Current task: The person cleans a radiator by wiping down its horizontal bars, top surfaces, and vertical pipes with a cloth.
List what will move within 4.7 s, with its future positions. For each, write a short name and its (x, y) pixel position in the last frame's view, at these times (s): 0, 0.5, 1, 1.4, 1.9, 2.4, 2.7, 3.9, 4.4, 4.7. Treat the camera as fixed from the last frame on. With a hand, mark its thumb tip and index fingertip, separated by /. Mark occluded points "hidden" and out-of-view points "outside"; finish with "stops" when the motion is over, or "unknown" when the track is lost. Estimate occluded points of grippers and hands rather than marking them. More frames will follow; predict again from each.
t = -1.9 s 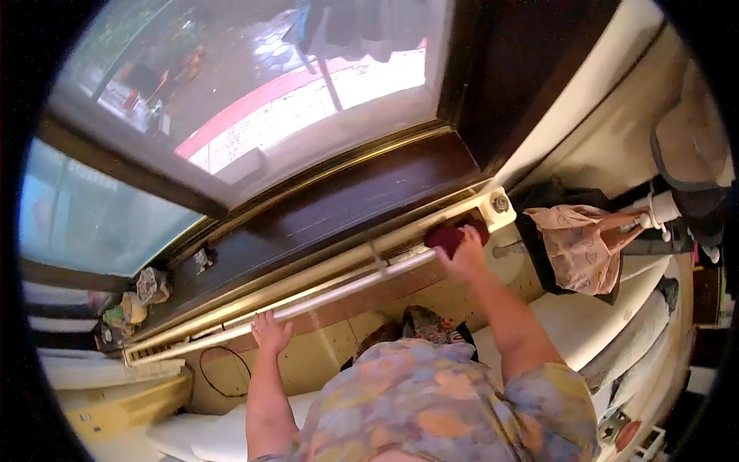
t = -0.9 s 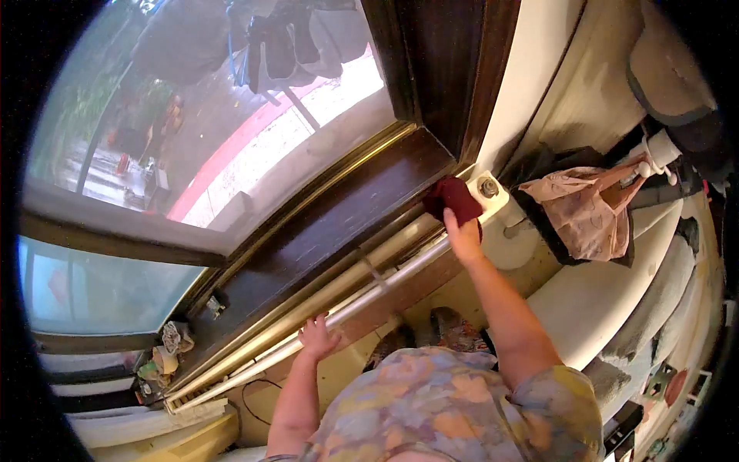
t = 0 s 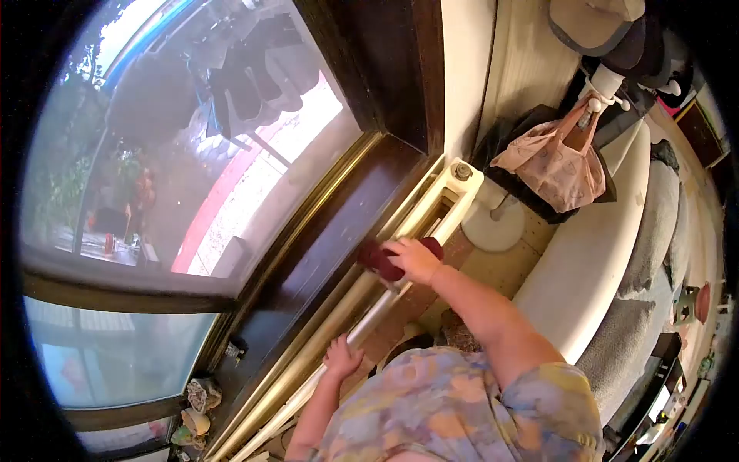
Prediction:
dark red cloth: (396, 259) (442, 197) (397, 262) (467, 192) (459, 166) (459, 168) (459, 169) (466, 182) (464, 167) (466, 166)
left hand: (363, 353)/(345, 335) (361, 350)/(343, 338) (361, 351)/(344, 336) (362, 350)/(344, 336) (361, 348)/(343, 338) (357, 343)/(341, 338) (358, 346)/(337, 340) (423, 272)/(408, 253) stops
right hand: (401, 272)/(389, 259) (439, 209)/(430, 197) (392, 267)/(382, 262) (478, 180)/(479, 173) (451, 183)/(449, 164) (451, 169)/(450, 160) (454, 170)/(454, 162) (471, 174)/(474, 165) (456, 157)/(452, 153) (457, 146)/(448, 156)

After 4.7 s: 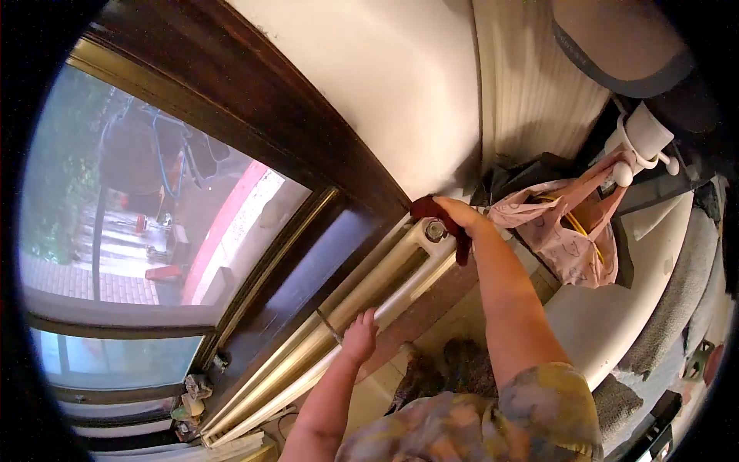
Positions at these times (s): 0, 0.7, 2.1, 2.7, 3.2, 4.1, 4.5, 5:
dark red cloth: (443, 222) (453, 240) (456, 251) (447, 221) (456, 242) (452, 233) (451, 254) (451, 232)
right hand: (432, 198)/(426, 205) (461, 219)/(455, 214) (463, 248)/(471, 232) (444, 208)/(435, 210) (465, 242)/(463, 235) (457, 226)/(450, 228) (466, 254)/(465, 249) (454, 223)/(453, 226)

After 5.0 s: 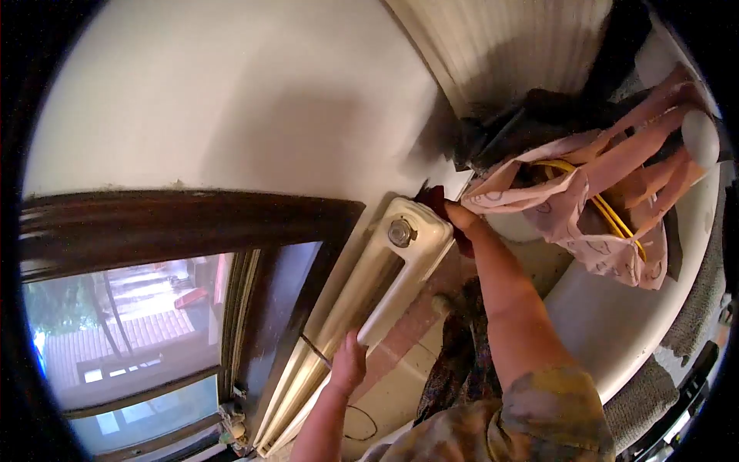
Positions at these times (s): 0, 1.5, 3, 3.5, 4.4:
dark red cloth: (441, 210) (448, 211) (453, 243) (449, 213) (431, 286)
right hand: (441, 199)/(443, 200) (451, 210)/(453, 210) (469, 231)/(457, 234) (455, 203)/(456, 207) (448, 260)/(435, 259)

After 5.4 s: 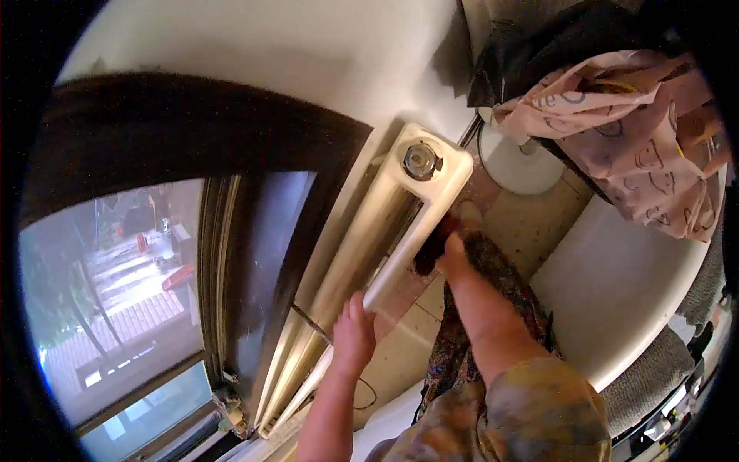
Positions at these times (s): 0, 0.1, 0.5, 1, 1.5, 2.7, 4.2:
dark red cloth: (434, 243) (450, 222) (447, 217) (454, 210) (436, 228) (473, 332) (488, 189)
left hand: (369, 320)/(359, 296) (371, 318)/(360, 293) (367, 318)/(359, 294) (369, 317)/(360, 293) (365, 317)/(355, 295) (411, 343)/(448, 312) (372, 314)/(357, 286)
right hand: (449, 222)/(439, 221) (465, 198)/(450, 197) (444, 219)/(460, 207) (448, 212)/(454, 192) (441, 221)/(453, 221) (499, 295)/(459, 298) (479, 222)/(489, 200)

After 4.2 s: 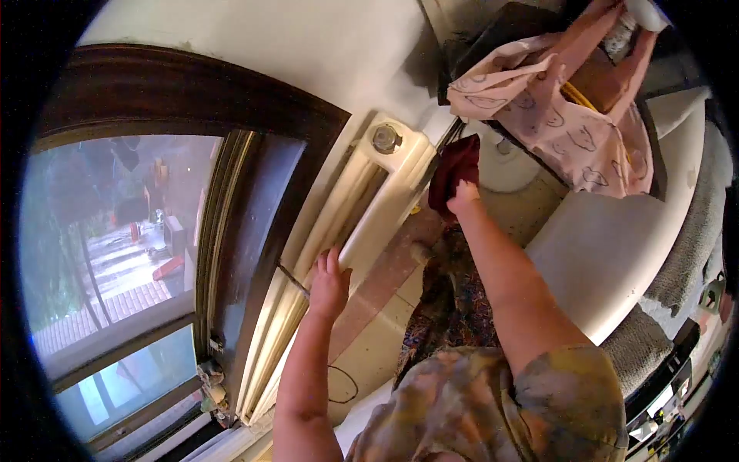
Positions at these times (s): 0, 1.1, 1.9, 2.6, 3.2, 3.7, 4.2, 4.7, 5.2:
dark red cloth: (454, 173) (423, 210) (403, 233) (388, 243) (412, 198) (383, 265) (365, 212) (336, 265) (360, 221)
left hand: (347, 273)/(335, 246) (347, 274)/(338, 249) (347, 273)/(338, 248) (347, 272)/(337, 249) (347, 274)/(336, 251) (345, 273)/(332, 249) (307, 330)/(277, 323) (321, 333)/(287, 323) (318, 337)/(290, 324)
right hand: (445, 201)/(455, 184) (427, 192)/(418, 191) (416, 219)/(407, 215) (390, 234)/(383, 231) (413, 184)/(410, 176) (385, 246)/(377, 246) (365, 222)/(352, 203) (333, 293)/(311, 282) (375, 233)/(337, 235)

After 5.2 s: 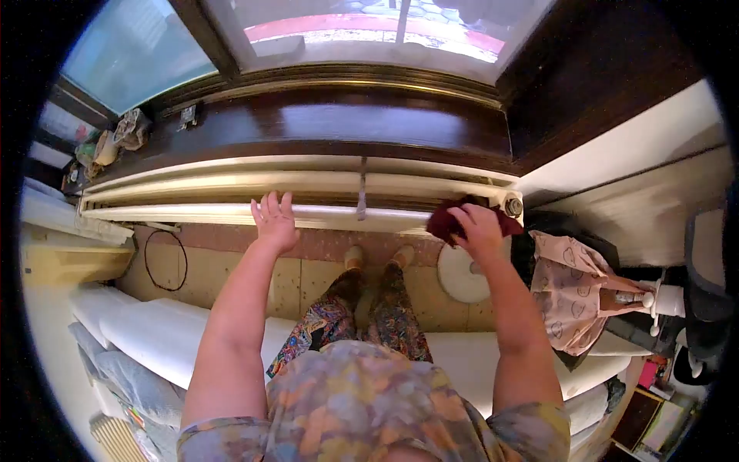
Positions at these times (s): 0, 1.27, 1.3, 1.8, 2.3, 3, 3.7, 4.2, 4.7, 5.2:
dark red cloth: (470, 222) (487, 211) (491, 208) (464, 199) (403, 190) (480, 195) (442, 189) (446, 232) (405, 228) (310, 233)
left hand: (293, 232)/(285, 195) (291, 229)/(286, 193) (291, 230)/(286, 193) (295, 231)/(286, 192) (295, 232)/(288, 193) (292, 229)/(287, 192) (295, 234)/(287, 194) (290, 230)/(288, 194) (289, 232)/(287, 194) (269, 226)/(263, 194)
right hand: (458, 234)/(453, 210) (490, 215)/(495, 194) (494, 213)/(503, 192) (450, 195)/(453, 174) (388, 189)/(382, 168) (474, 200)/(465, 178) (439, 195)/(430, 173) (440, 229)/(440, 207) (401, 228)/(388, 205) (326, 237)/(304, 202)

